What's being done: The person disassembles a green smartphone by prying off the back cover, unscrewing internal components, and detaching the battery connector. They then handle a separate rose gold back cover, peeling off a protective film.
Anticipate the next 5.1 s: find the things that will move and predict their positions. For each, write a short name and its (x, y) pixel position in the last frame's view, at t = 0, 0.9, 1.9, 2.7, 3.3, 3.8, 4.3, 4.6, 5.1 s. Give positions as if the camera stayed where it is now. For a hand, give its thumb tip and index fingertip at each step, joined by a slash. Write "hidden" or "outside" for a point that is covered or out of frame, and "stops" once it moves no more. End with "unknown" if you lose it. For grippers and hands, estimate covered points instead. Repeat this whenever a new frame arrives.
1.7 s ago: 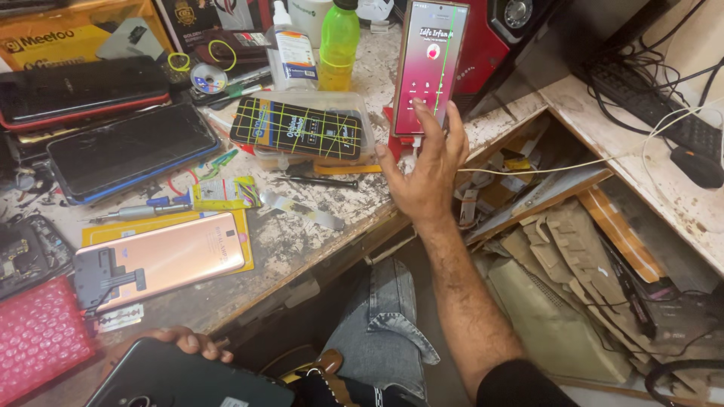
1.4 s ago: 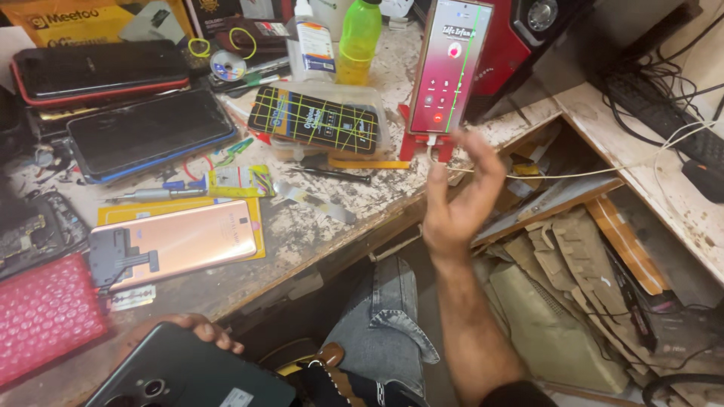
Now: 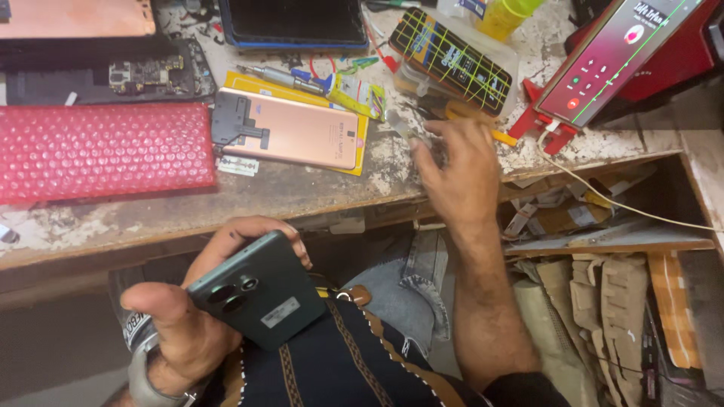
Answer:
green smartphone body: (258, 289) (273, 303) (276, 306) (277, 308) (279, 315) (277, 319) (276, 322) (277, 323) (288, 319)
dark green phone back cover: (258, 292) (273, 305) (276, 308) (277, 310) (280, 319) (278, 322) (276, 325) (276, 329) (284, 331)
thin metal pry tool: (403, 128) (388, 131) (328, 232) (327, 238) (326, 248) (331, 249) (329, 259) (334, 257) (344, 264)
left hand: (122, 295)/(280, 235) (149, 231)/(306, 239) (154, 245)/(309, 237) (157, 249)/(308, 239) (174, 254)/(309, 247) (183, 256)/(313, 254) (200, 264)/(315, 257) (210, 271)/(317, 259) (257, 277)/(331, 262)
right hand: (414, 144)/(428, 129) (398, 131)/(408, 120) (340, 246)/(342, 234) (338, 250)/(337, 241) (334, 260)/(332, 255) (335, 261)/(335, 254) (338, 265)/(335, 258) (337, 260)/(335, 254) (356, 268)/(355, 256)

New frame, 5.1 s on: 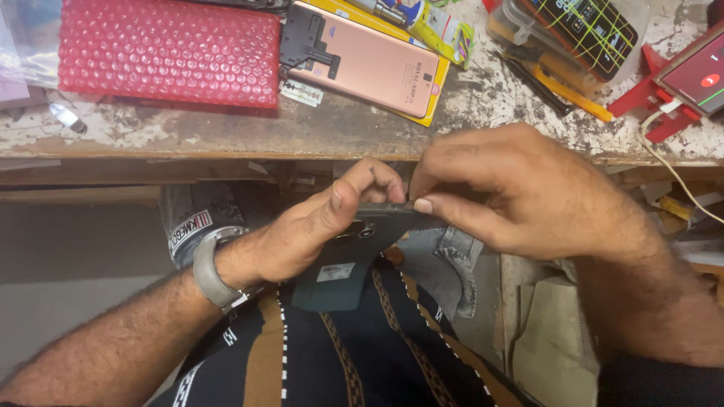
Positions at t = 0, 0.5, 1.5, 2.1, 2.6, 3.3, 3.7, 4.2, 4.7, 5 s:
green smartphone body: (351, 246) (355, 241) (372, 238) (367, 236) (365, 236) (363, 242) (363, 241) (359, 243) (351, 235) (349, 222)
dark green phone back cover: (345, 258) (347, 253) (369, 246) (365, 246) (370, 243) hidden hidden hidden (358, 243) (352, 232)
thin metal pry tool: (409, 207) hidden hidden (412, 219) hidden hidden hidden hidden hidden (534, 85)
left hand: (335, 191)/(398, 201) (346, 173)/(398, 200) (354, 223)/(375, 224) (326, 231)/(362, 222) (341, 249)/(363, 228) (346, 261)/(360, 232) (337, 252)/(359, 229) (343, 268)/(359, 232) (329, 261)/(345, 219) (293, 226)/(349, 194)
right hand: (429, 211)/(429, 198) (440, 202)/(418, 193) (415, 228)/(411, 216) (430, 230)/(427, 210) (430, 240)/(411, 226) (427, 248)/(406, 237) (421, 265)/(396, 243) (421, 257)/(398, 245) (419, 229)/(407, 215) (503, 88)/(515, 86)

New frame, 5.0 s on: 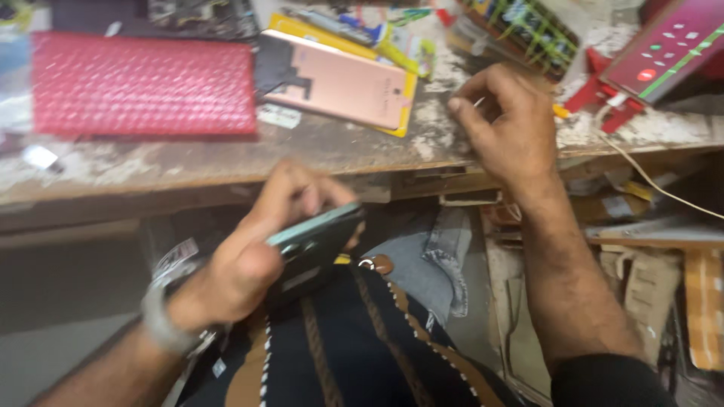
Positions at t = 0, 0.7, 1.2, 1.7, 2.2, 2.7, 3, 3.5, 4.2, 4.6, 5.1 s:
green smartphone body: (313, 246) (323, 229) (321, 238) (322, 253) (326, 257) (331, 259) (335, 251) (326, 233) (324, 226) (304, 215) (267, 185)
dark green phone back cover: (317, 256) (329, 249) (324, 255) (326, 267) (329, 271) (333, 277) (345, 257) (341, 244) (333, 256) (331, 279) (227, 270)
thin metal pry tool: (477, 103) (461, 121) stops
left hand: (253, 258)/(315, 218) (273, 259)/(324, 205) (275, 265)/(325, 208) (275, 283)/(319, 223) (277, 284)/(313, 228) (285, 282)/(313, 229) (304, 287)/(319, 214) (301, 271)/(323, 197) (286, 260)/(341, 188) (245, 245)/(351, 178) (82, 163)/(237, 111)
right hand: (454, 106)/(464, 103) (355, 242)/(378, 207) (350, 247)/(359, 229) (354, 261)/(366, 244) (358, 270)/(369, 254) (363, 276)/(372, 260) (362, 261)/(369, 239) (348, 260)/(343, 231) (358, 259)/(353, 248) (339, 293)/(347, 260) (283, 389)/(246, 300)

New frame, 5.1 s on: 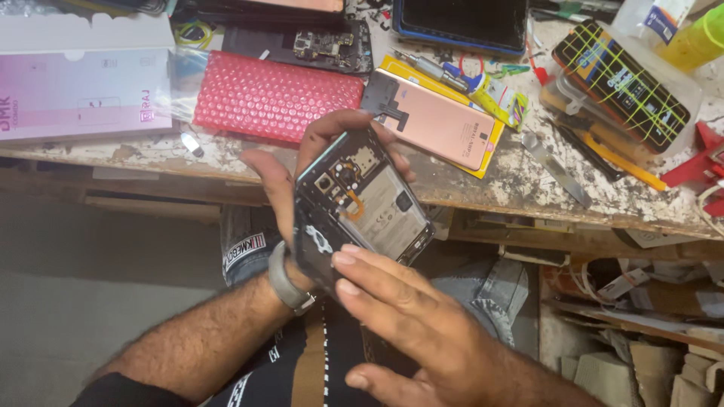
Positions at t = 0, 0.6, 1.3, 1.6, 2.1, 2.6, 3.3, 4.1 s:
green smartphone body: (368, 198) (358, 180) (291, 163) (258, 129) (170, 162) (175, 210) (299, 234) (285, 242)
dark green phone back cover: (328, 260) (303, 237) (264, 268) (264, 333) (333, 78) (332, 119) (405, 160) (400, 190)
left hand: (242, 156)/(358, 135) (230, 124)/(323, 91) (129, 92)/(232, 135) (63, 86)/(190, 117) outside/(56, 133) (42, 161)/(98, 190) (342, 172)/(358, 183) (327, 189)/(341, 198)
right hand: (350, 376)/(345, 287) (333, 326)/(284, 277) (330, 320)/(314, 290) (340, 329)/(322, 325) (400, 108)/(394, 99) (372, 152)/(355, 131) (424, 212)/(406, 187) (442, 182)/(449, 154)

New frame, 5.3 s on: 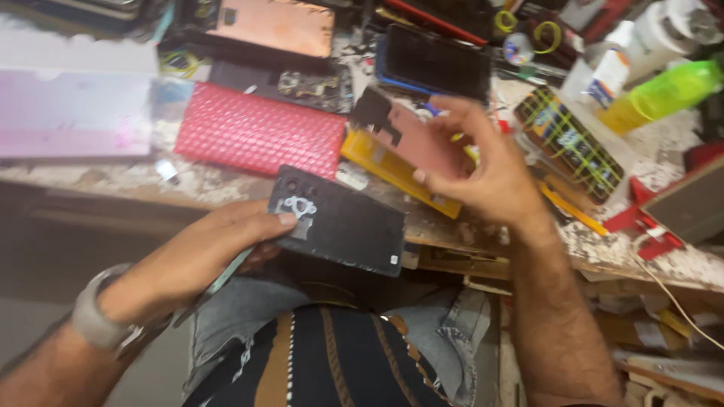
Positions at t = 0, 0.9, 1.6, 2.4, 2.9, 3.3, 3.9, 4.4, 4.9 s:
green smartphone body: (221, 280) (283, 281) (304, 246) (359, 172) (366, 174) (364, 171) (351, 148) (337, 150) (310, 144)
dark green phone back cover: (337, 222) (387, 218) (416, 172) (432, 188) stops
rose gold phone panel: (412, 136) (259, 127) stops
left hand: (285, 221)/(283, 245) (331, 223)/(349, 237) (250, 111)/(299, 183) (281, 121)/(319, 117) (336, 157)/(316, 113) (346, 194)/(368, 124) (370, 156)/(331, 125) (353, 174)/(332, 133) (310, 168)/(319, 123)
right hand: (408, 179)/(426, 99) (426, 219)/(421, 189) (439, 177)/(461, 160) (391, 243)/(391, 216) (403, 253)/(400, 213) (415, 253)/(391, 215) (409, 245)/(396, 227) (395, 237)/(382, 229) (529, 201)/(531, 190)

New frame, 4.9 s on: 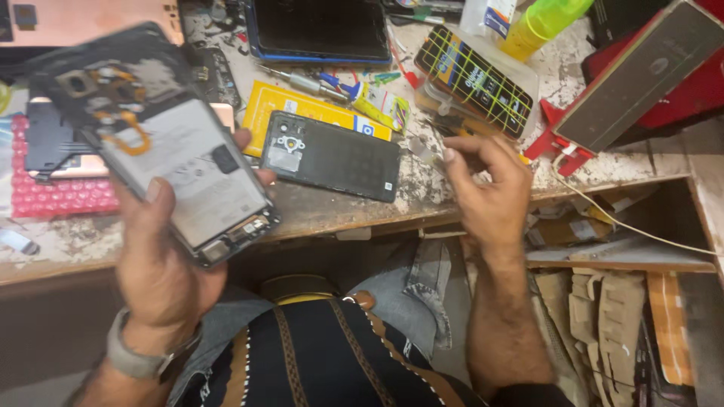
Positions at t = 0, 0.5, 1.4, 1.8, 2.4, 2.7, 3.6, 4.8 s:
green smartphone body: (161, 147) (190, 142) (296, 68) (297, 72) (307, 73) (278, 70) (271, 72) (260, 66)
silver precision screwdriver: (308, 85) (280, 70) (399, 155) (382, 164) (407, 143) (376, 160) (377, 152) (363, 141)
left hand: (162, 181)/(172, 117) (117, 169)/(225, 112) (215, 33)/(322, 41) (227, 41)/(321, 47) (239, 47)/(327, 55) (195, 42)/(309, 45) (190, 46)/(293, 40) (176, 37)/(277, 27)
right hand: (447, 152)/(446, 141) (296, 74)/(302, 65) (407, 169)/(415, 153) (389, 169)/(391, 153) (414, 141)/(413, 129) (382, 168)/(385, 152) (356, 148)/(373, 126) (352, 135)/(365, 114)

